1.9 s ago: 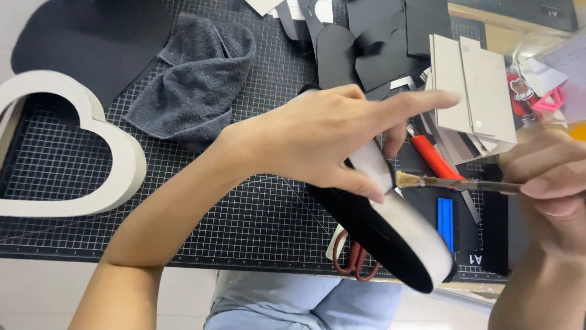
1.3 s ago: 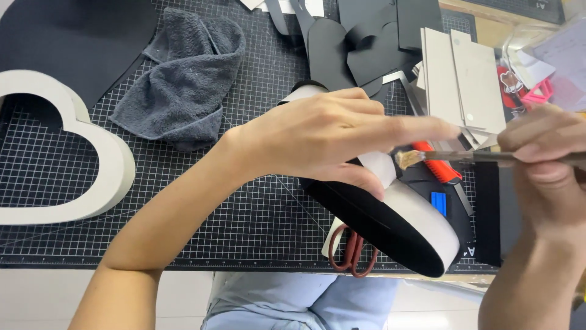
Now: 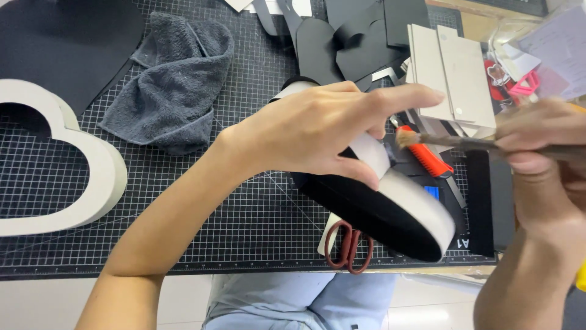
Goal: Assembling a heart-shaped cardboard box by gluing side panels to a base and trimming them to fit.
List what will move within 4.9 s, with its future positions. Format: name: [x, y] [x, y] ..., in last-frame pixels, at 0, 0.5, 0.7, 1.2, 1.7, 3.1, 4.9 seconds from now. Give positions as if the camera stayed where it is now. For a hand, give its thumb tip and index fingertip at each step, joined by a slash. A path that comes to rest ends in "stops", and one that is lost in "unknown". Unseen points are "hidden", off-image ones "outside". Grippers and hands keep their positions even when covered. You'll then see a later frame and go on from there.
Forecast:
black-covered heart-shaped cardboard box: [368, 179] [371, 174] [370, 168] [375, 170] [394, 202] [373, 218] [56, 142]
wooden glue brush: [508, 147] [513, 165] [519, 160] outside hidden hidden hidden
left hand: [372, 181]/[422, 101] [374, 180]/[414, 91] [371, 172]/[407, 88] [334, 174]/[342, 82] [357, 231]/[382, 119] [199, 100]/[181, 58] outside
right hand: [518, 153]/[505, 145] [508, 171]/[502, 173] [526, 162]/[523, 167] [584, 216]/[580, 202] [392, 246]/[443, 182] [380, 218]/[378, 202] [250, 119]/[254, 135]

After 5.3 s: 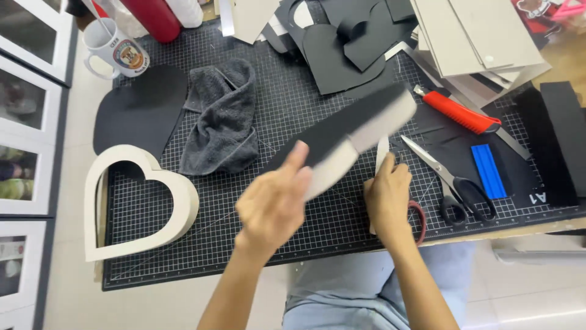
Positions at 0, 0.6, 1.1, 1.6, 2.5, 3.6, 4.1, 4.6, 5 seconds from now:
black-covered heart-shaped cardboard box: [337, 142] [345, 166] [337, 161] [339, 156] [331, 160] [337, 151] stops
white bone folder: [380, 160] [476, 143] [357, 200] [360, 212] [362, 212] [365, 217] [365, 222] [368, 217] [379, 236]
left hand: [299, 187]/[296, 168] [302, 211]/[327, 206] [291, 208]/[304, 201] [294, 210]/[302, 201] [294, 214]/[294, 191] [319, 219]/[313, 193] [324, 220]/[319, 195] [322, 219]/[315, 195] [323, 216]/[314, 193]
right hand: [381, 183]/[389, 162] [446, 146]/[449, 142] [365, 240]/[356, 212] [365, 257]/[353, 221] [368, 239]/[344, 215] [377, 253]/[358, 225] [379, 250]/[361, 225] [383, 245]/[360, 221] [385, 259]/[358, 236]

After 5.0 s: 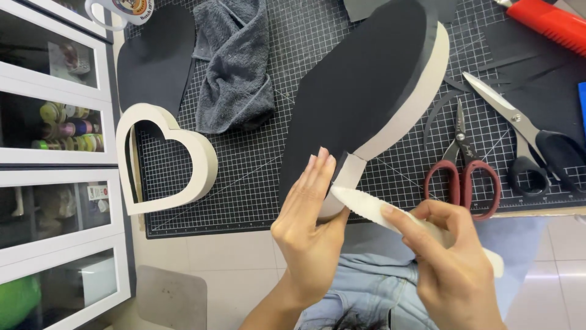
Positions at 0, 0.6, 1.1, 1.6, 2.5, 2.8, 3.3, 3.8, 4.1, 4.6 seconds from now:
black-covered heart-shaped cardboard box: [366, 103] [373, 102] [376, 97] [374, 97] [382, 99] [385, 100] [391, 97] stops
white bone folder: [414, 227] [425, 207] [424, 202] [416, 216] [425, 218] [426, 220] [431, 231] [442, 216] [443, 214] [435, 210]
left hand: [345, 189]/[331, 163] [347, 189]/[335, 163] [346, 193]/[335, 161] [348, 188]/[334, 158] [350, 189]/[334, 160] [351, 191]/[338, 159] [335, 198]/[344, 160] [355, 190]/[345, 163] [355, 192]/[345, 163] [359, 189]/[346, 163]
right hand: [425, 241]/[391, 212] [431, 222]/[401, 194] [431, 219]/[402, 189] [433, 232]/[393, 203] [443, 237]/[396, 201] [447, 237]/[396, 204] [442, 246]/[399, 214] [456, 241]/[414, 200] [456, 240]/[415, 197] [447, 239]/[414, 197]

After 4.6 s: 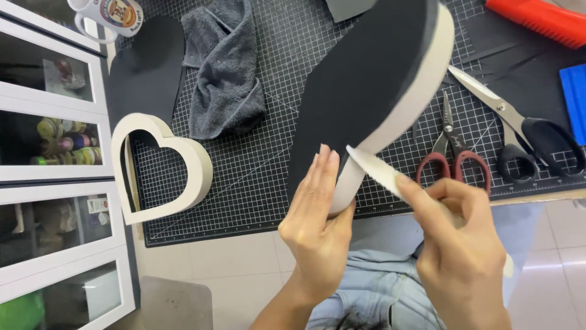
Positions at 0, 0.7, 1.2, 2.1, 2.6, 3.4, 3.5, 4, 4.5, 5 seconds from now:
black-covered heart-shaped cardboard box: [371, 92] [369, 97] [370, 94] [372, 108] [377, 112] [379, 107] [380, 108] [380, 105] [382, 104] [390, 105]
white bone folder: [423, 200] [425, 224] [434, 178] [383, 182] [390, 187] [415, 192] [403, 188] [419, 191] [419, 193] [394, 188]
left hand: [346, 183]/[330, 157] [350, 183]/[331, 157] [337, 185]/[327, 155] [354, 198]/[323, 167] [360, 201]/[330, 174] [360, 198]/[329, 169] [360, 199]/[331, 170] [357, 196]/[330, 169] [361, 194]/[328, 167] [373, 195]/[338, 169]
right hand: [437, 228]/[402, 187] [438, 239]/[404, 203] [462, 195]/[422, 173] [393, 182]/[396, 174] [399, 192]/[403, 192] [405, 184]/[409, 188] [403, 183]/[411, 184] [397, 188]/[403, 182] [395, 185]/[401, 186] [402, 185]/[414, 177]

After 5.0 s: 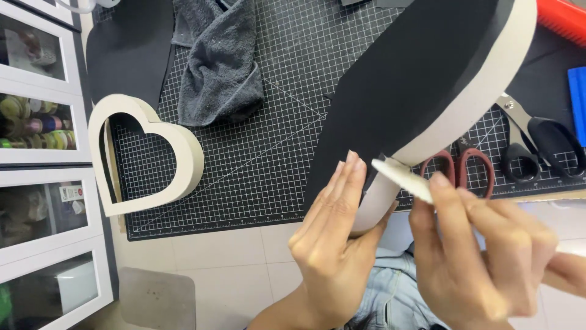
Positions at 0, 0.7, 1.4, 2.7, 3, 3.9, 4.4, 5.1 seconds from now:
black-covered heart-shaped cardboard box: [421, 96] [420, 93] [378, 144] [396, 91] [390, 97] [413, 104] [447, 126] [443, 129]
white bone folder: [428, 191] [504, 188] [530, 175] stops
red-handled scissors: [456, 156] [456, 156] [456, 156] [456, 156] [456, 156] [445, 159] [443, 281] [420, 275]
left hand: [393, 195]/[359, 167] [384, 189]/[354, 157] [363, 185]/[338, 158] [335, 133]/[361, 69] [325, 139]/[345, 86] [328, 143]/[352, 109] [373, 195]/[355, 153] [375, 206]/[367, 188]
right hand: [426, 186]/[439, 177] [516, 189]/[533, 165] [392, 162]/[394, 158] [385, 124]/[391, 66] [371, 131]/[382, 71] [432, 185]/[460, 147] [462, 271]/[438, 264] [424, 301]/[424, 268]

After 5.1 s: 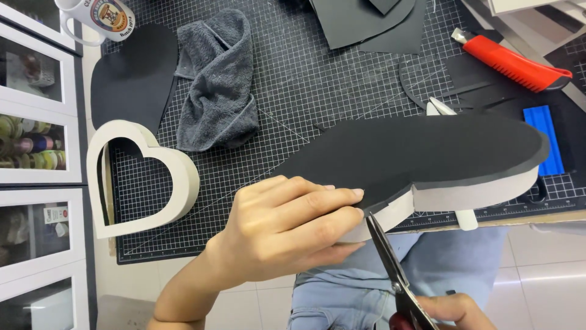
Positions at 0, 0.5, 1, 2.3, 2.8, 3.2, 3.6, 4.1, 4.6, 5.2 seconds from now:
black-covered heart-shaped cardboard box: [412, 170] [408, 175] [415, 173] [357, 130] [419, 81] [434, 70] [422, 69] [418, 67] [435, 73] [426, 77]
red-handled scissors: [407, 298] [412, 304] hidden [409, 199] stops
left hand: [359, 233]/[352, 217] [354, 228]/[350, 235] [344, 226]/[348, 234] [306, 153]/[313, 99] [369, 108]/outside [384, 96]/outside [386, 103]/outside [384, 99]/outside [391, 100]/outside [372, 90]/outside
right hand: [411, 324]/[411, 291] [424, 315]/[423, 295] unknown

